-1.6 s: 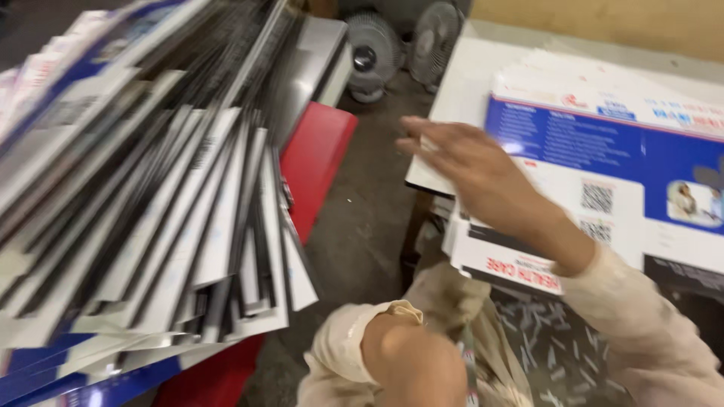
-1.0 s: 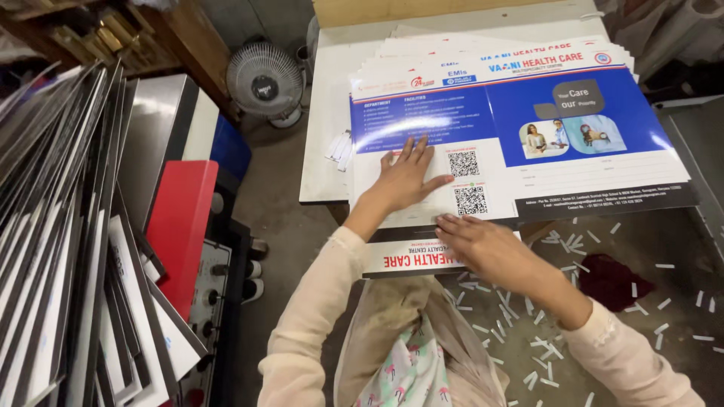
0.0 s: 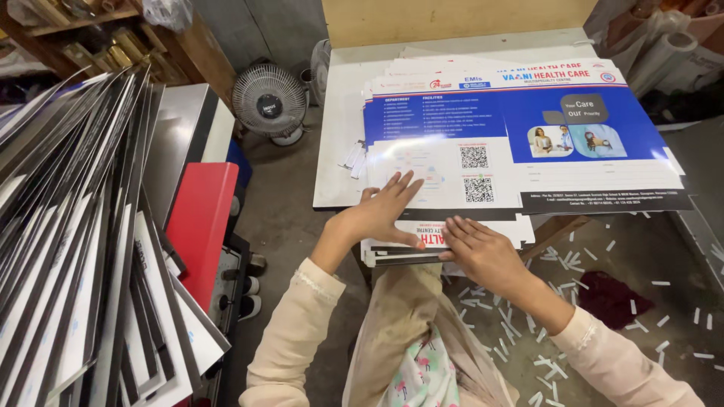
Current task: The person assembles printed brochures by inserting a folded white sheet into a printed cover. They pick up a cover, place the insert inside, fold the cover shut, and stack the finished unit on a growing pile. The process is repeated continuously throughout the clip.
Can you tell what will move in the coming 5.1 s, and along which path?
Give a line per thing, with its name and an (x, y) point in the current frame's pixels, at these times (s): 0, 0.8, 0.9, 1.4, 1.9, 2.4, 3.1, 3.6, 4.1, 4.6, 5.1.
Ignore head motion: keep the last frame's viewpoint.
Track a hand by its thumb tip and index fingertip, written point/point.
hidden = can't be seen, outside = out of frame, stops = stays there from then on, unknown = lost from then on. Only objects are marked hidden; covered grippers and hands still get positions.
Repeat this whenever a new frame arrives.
blue and white printed folder: (511, 145) (504, 29) (465, 39) (371, 117) (364, 116) (397, 108) (463, 74) (461, 79) (456, 80) stops
left hand: (418, 252)/(418, 180) (490, 99)/(485, 28) (473, 89)/(500, 39) (421, 172)/(419, 163) (424, 162)/(409, 136) (385, 173)/(388, 155) (405, 182)/(408, 171) (404, 198)/(401, 165) (420, 185)/(414, 181) (419, 182)/(420, 175) (421, 185)/(420, 178)
right hand: (445, 255)/(447, 227) (600, 30)/(576, 28) (582, 56)/(564, 63) (450, 171)/(451, 150) (462, 150)/(459, 118) (525, 195)/(530, 173) (415, 195)/(413, 190) (415, 194)/(419, 176) (434, 177)/(438, 168) (420, 176)/(420, 171) (420, 174)/(418, 170)

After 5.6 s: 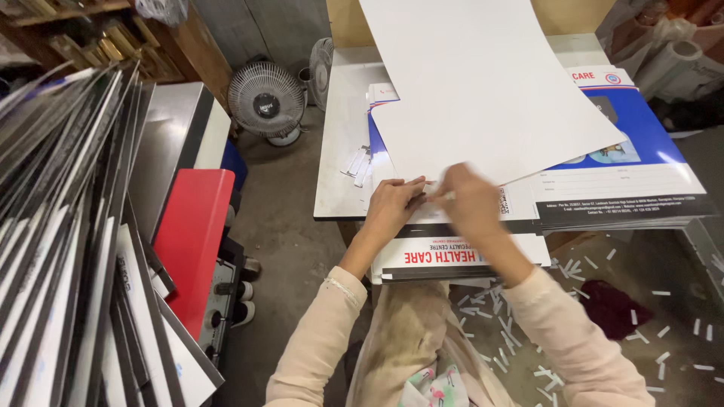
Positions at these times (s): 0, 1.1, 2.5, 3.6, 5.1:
blue and white printed folder: (469, 90) (383, 121) (360, 135) (393, 128) outside
left hand: (426, 195)/(426, 188) (393, 173)/(376, 160) (420, 181)/(421, 157) (474, 201)/(479, 181) outside/(146, 345)
right hand: (433, 199)/(448, 188) (517, 200)/(519, 199) (481, 198)/(491, 152) (499, 192)/(503, 193) outside

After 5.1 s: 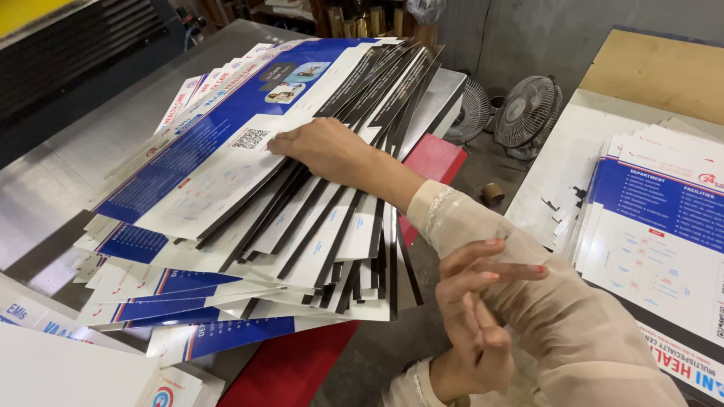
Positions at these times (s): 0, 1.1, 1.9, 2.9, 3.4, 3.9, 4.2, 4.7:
blue and white printed folder: (243, 136) hidden (208, 87) (241, 132) (247, 146) (239, 141) stops
fanned pile of folded folders: (283, 192) (283, 192) (283, 192) (293, 184) (285, 187) (287, 185) (275, 177) (277, 173)
left hand: (494, 330)/(485, 264) (615, 324)/(592, 262) (178, 109)/(175, 107) (238, 182)/(231, 184) (298, 202)/(244, 184) (263, 172)/(237, 174) (263, 175)/(233, 184) (279, 199)/(263, 158)
right hand: (304, 147)/(266, 141) (620, 382)/(627, 329) (590, 351)/(602, 307) (588, 354)/(608, 309) (583, 356)/(603, 310) (558, 224)/(564, 128) (382, 228)/(328, 158) (246, 274)/(216, 172)

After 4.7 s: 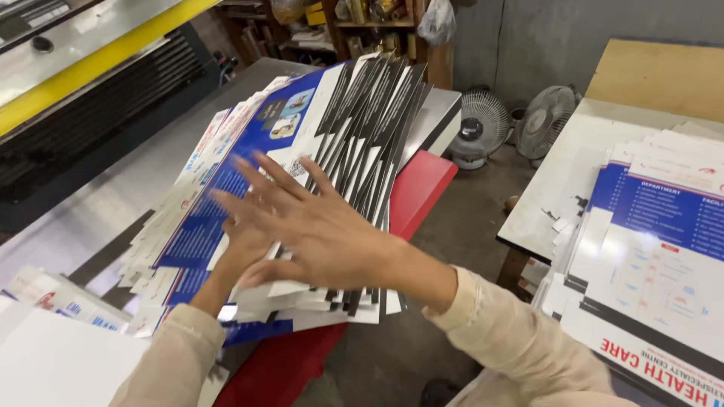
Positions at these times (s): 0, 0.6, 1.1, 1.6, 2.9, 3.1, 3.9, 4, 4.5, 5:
blue and white printed folder: (667, 266) (667, 266) (667, 266) outside outside outside outside outside outside outside
fanned pile of folded folders: (288, 192) (282, 193) (401, 183) stops
left hand: (294, 214)/(279, 177) (264, 218)/(273, 187) (550, 141)/(532, 108) (652, 319)/(667, 279) outside/(679, 368) outside (696, 317)/outside (683, 308)/(688, 301) outside (662, 247)/(660, 230)
right hand: (256, 284)/(231, 197) (388, 332)/(378, 246) outside/(685, 366) outside/(674, 361) outside outside outside outside outside outside

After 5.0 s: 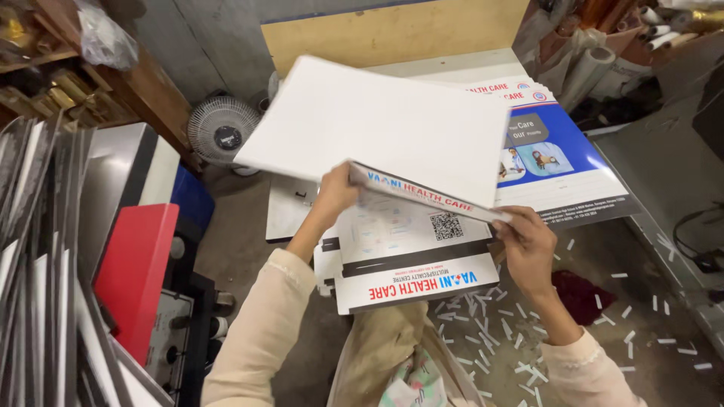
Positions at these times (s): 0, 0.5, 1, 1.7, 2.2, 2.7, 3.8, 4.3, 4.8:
blue and white printed folder: (379, 136) (447, 96) (457, 111) (454, 108) (455, 112) (452, 116) (455, 132) (388, 136) (348, 154)
left hand: (362, 186)/(357, 174) (321, 137)/(307, 107) (382, 223)/(373, 201) (394, 222)/(403, 210) (396, 220)/(403, 209) (397, 222)/(402, 213) (399, 223)/(400, 217) (425, 243)/(415, 247) (443, 247)/(432, 241)
right hand: (498, 222)/(495, 212) (404, 225)/(390, 219) (393, 219)/(394, 205) (425, 205)/(422, 196) (395, 210)/(397, 177) (398, 214)/(396, 184) (624, 343)/(633, 349) (559, 300)/(566, 288) (450, 240)/(450, 233)

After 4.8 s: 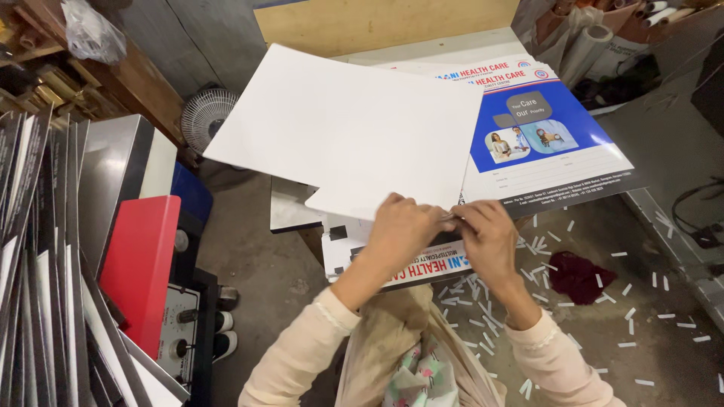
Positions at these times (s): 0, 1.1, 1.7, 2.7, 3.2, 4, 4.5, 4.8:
blue and white printed folder: (351, 136) (338, 147) (341, 140) outside outside hidden hidden hidden
blue and white printed folder: (481, 153) (481, 153) (481, 153) (481, 153) (481, 153) (451, 177) (468, 150) (436, 112)
left hand: (450, 227)/(438, 222) (360, 193)/(350, 167) (439, 228)/(431, 181) outside outside (387, 338)/(359, 268) (377, 240)/(385, 218) (414, 249)/(368, 208)
right hand: (457, 220)/(457, 212) (428, 223)/(458, 167) (474, 216)/(459, 192) (129, 228)/(64, 191) outside (427, 301)/(409, 250) (442, 235)/(423, 213) (468, 171)/(466, 151)

